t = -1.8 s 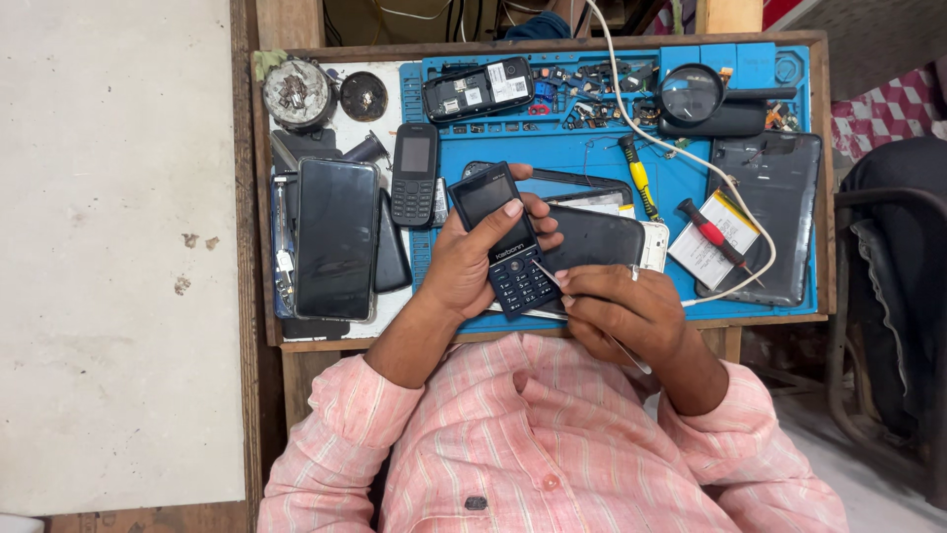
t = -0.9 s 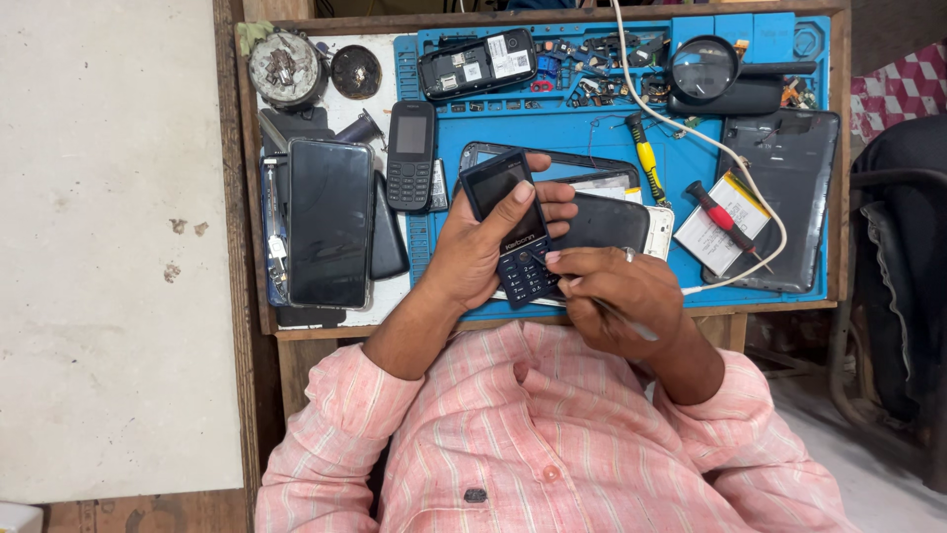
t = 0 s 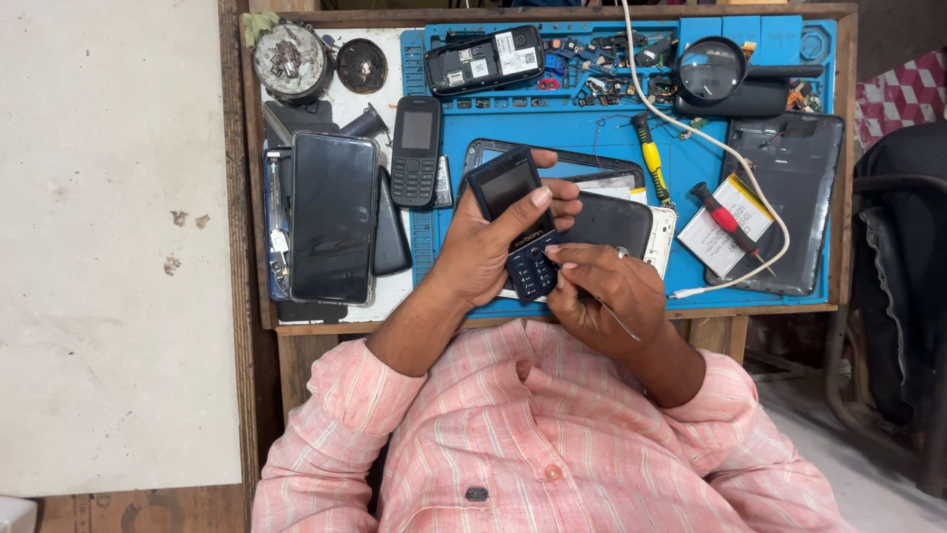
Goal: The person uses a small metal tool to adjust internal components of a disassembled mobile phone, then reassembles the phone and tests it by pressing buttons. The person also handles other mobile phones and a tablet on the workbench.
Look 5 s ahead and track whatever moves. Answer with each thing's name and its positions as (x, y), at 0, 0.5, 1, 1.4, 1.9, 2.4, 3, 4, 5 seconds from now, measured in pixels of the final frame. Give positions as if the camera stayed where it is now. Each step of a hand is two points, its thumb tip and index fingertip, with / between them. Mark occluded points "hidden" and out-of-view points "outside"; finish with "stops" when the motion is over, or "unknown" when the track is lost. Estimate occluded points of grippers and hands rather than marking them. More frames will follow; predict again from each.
thin metal tweezers: (604, 303) (595, 271) (600, 306) (650, 294) (651, 268) (609, 287) (603, 300) (628, 268) (603, 274)
left hand: (540, 189)/(549, 159) (539, 196)/(548, 160) (543, 199)/(540, 161) (532, 200)/(529, 160) (523, 193)/(530, 155) (528, 184)/(536, 144) (538, 183)/(540, 140) (518, 187)/(523, 122) (512, 184)/(504, 117)
right hand: (552, 269)/(574, 266) (574, 262)/(591, 258) (566, 273)/(581, 274) (604, 273)/(617, 263) (613, 247)/(617, 242) (563, 269)/(575, 264) (552, 274)/(561, 271) (582, 275)/(598, 266) (562, 281)/(555, 265)

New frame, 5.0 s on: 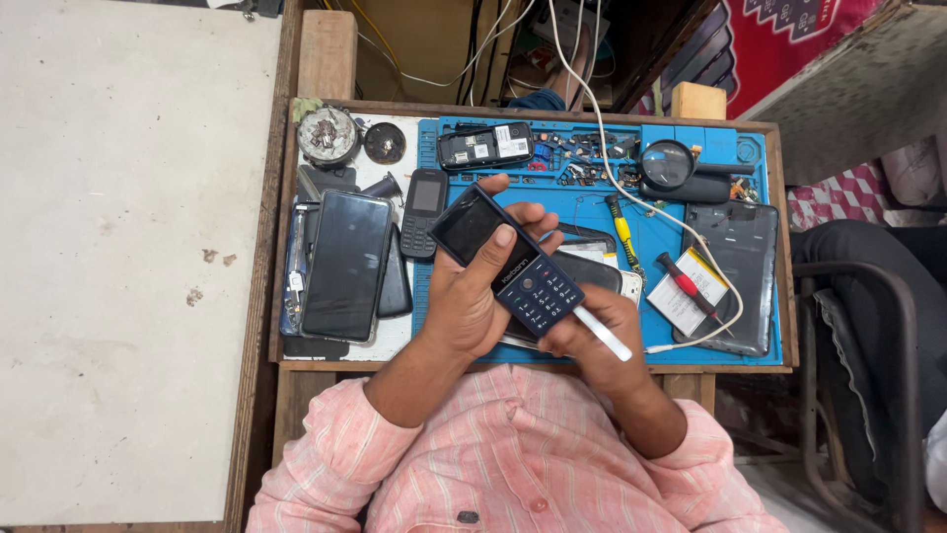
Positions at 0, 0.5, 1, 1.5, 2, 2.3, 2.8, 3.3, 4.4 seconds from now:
dark blue Karbonn keypad phone: (507, 261) (537, 257) (510, 255) (539, 266) (549, 296) (556, 294) (568, 303) (572, 286) (571, 290)
thin metal tweezers: (587, 320) (609, 306) (598, 296) (609, 301) (612, 302) (600, 302) (617, 309) (590, 286) (633, 299)
left hand: (506, 231)/(503, 181) (532, 233)/(515, 181) (492, 258)/(515, 184) (546, 274)/(553, 219) (554, 321)/(566, 296) (561, 317)/(569, 288) (553, 313)/(546, 293) (558, 288)/(548, 270) (541, 302)/(540, 277)
right hand: (551, 324)/(546, 312) (582, 308)/(592, 292) (554, 319)/(591, 282) (596, 292)/(589, 295) (594, 330)/(612, 299) (588, 322)/(609, 294) (604, 316)/(628, 298) (588, 319)/(619, 272) (650, 314)/(645, 283)

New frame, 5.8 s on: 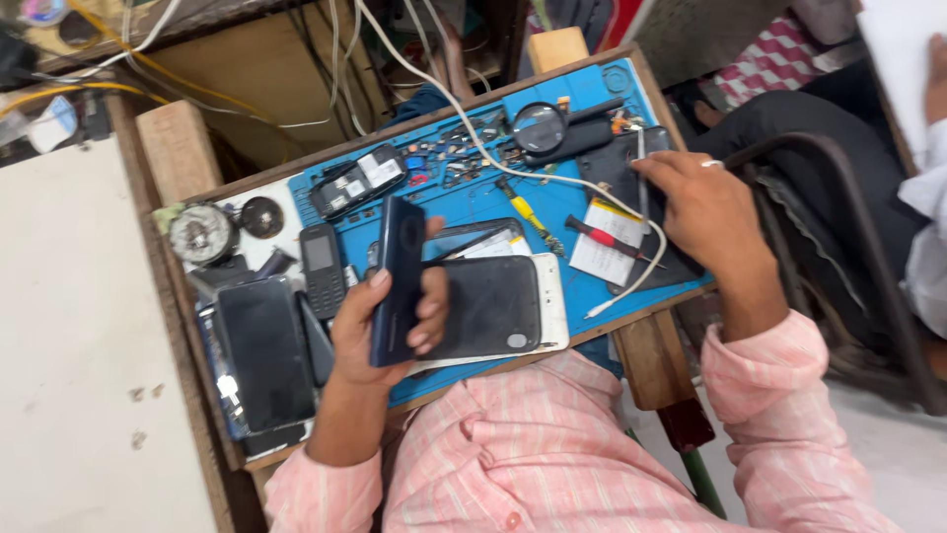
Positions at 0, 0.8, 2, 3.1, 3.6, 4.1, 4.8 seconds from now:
dark blue Karbonn keypad phone: (397, 280) (535, 233) (665, 186) (633, 202) stops
thin metal tweezers: (642, 175) (614, 201) stops
left hand: (380, 275)/(436, 225) (538, 317)/(478, 226) (308, 329)/(220, 273) (281, 349)/(172, 292) (238, 419)/(130, 328) (290, 382)/(144, 335) (271, 335)/(168, 318)
right hand: (671, 194)/(640, 165) (553, 263)/(565, 239) (688, 200)/(701, 199) (459, 318)/(453, 307) (479, 289)/(478, 275) (479, 291)/(479, 275) (472, 279)/(472, 259)

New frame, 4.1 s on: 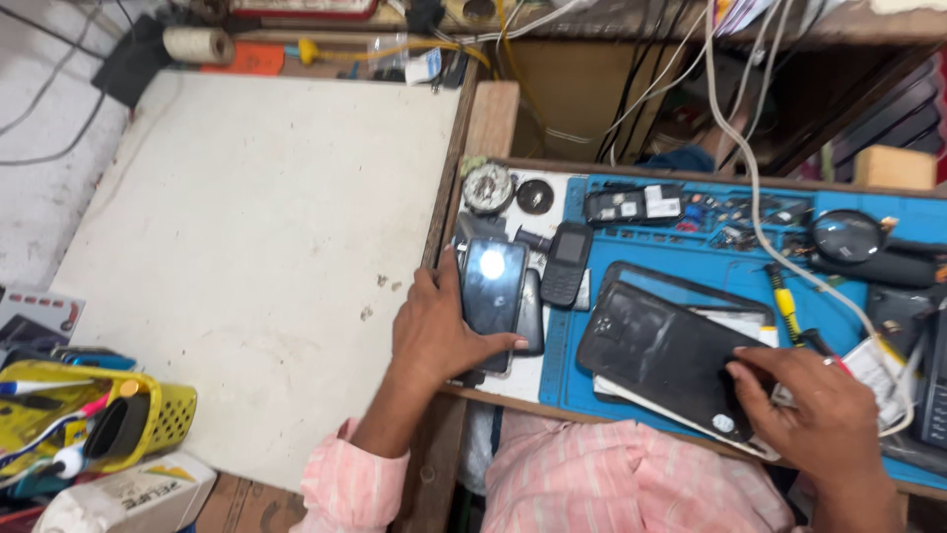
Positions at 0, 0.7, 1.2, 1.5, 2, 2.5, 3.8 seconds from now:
left hand: (519, 347)/(441, 250) (516, 301)/(453, 247) (507, 304)/(455, 232) (491, 369)/(454, 238) (503, 364)/(466, 240) (501, 360)/(461, 238) (485, 358)/(456, 242)
right hand: (733, 368)/(745, 353) (738, 353)/(748, 334) (758, 351)/(769, 336) (809, 338)/(823, 329) (869, 333)/(881, 324) (829, 339)/(841, 328) (776, 346)/(785, 339)

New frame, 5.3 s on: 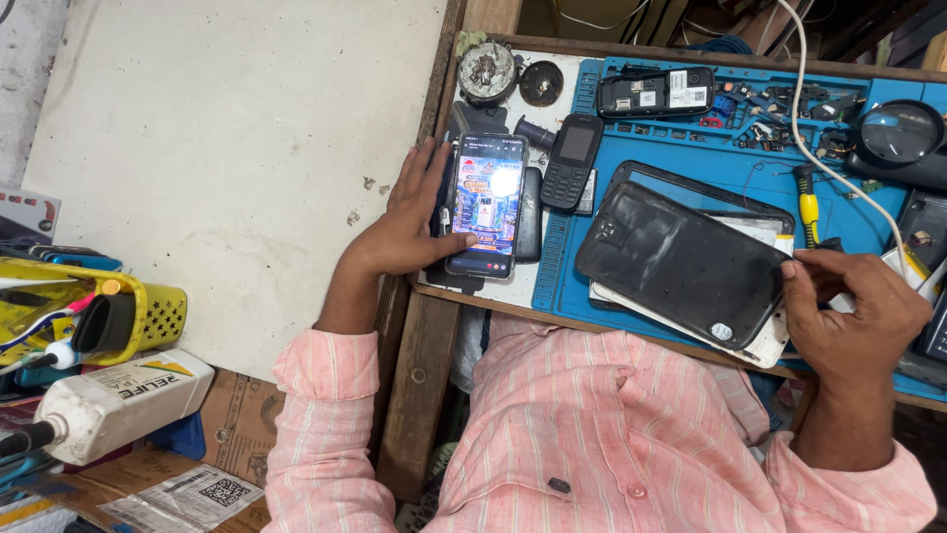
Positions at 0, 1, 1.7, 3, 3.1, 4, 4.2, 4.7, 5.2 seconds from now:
left hand: (473, 250)/(442, 143) (454, 265)/(441, 147) (490, 244)/(472, 179) (430, 205)/(471, 173) (428, 205)/(470, 177) (431, 194)/(458, 188) (434, 194)/(448, 201) (429, 193)/(459, 196) (427, 196)/(442, 207)

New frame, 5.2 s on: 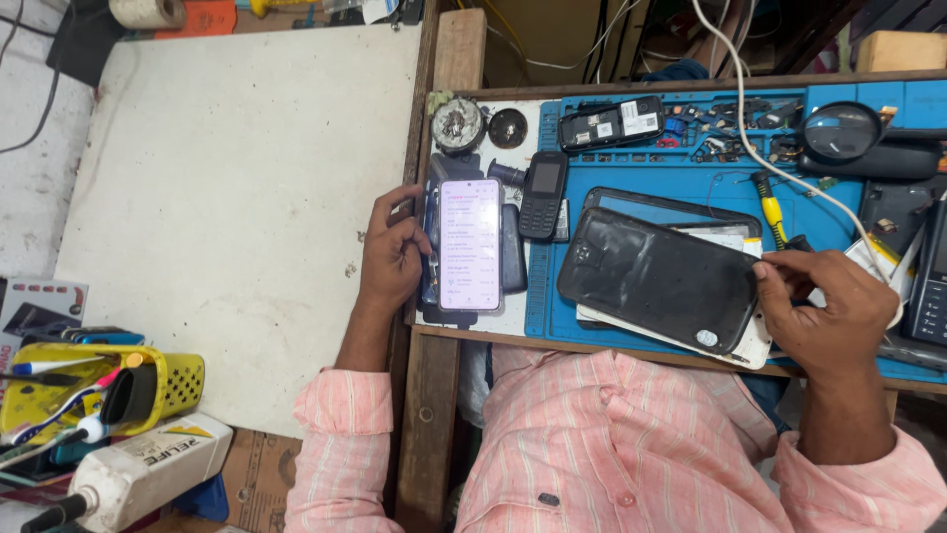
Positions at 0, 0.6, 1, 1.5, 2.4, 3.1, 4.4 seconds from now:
left hand: (408, 240)/(423, 250) (411, 242)/(449, 240) (420, 234)/(458, 244) (435, 240)/(437, 197) (475, 285)/(412, 173) (477, 287)/(424, 177) (485, 283)/(422, 171)

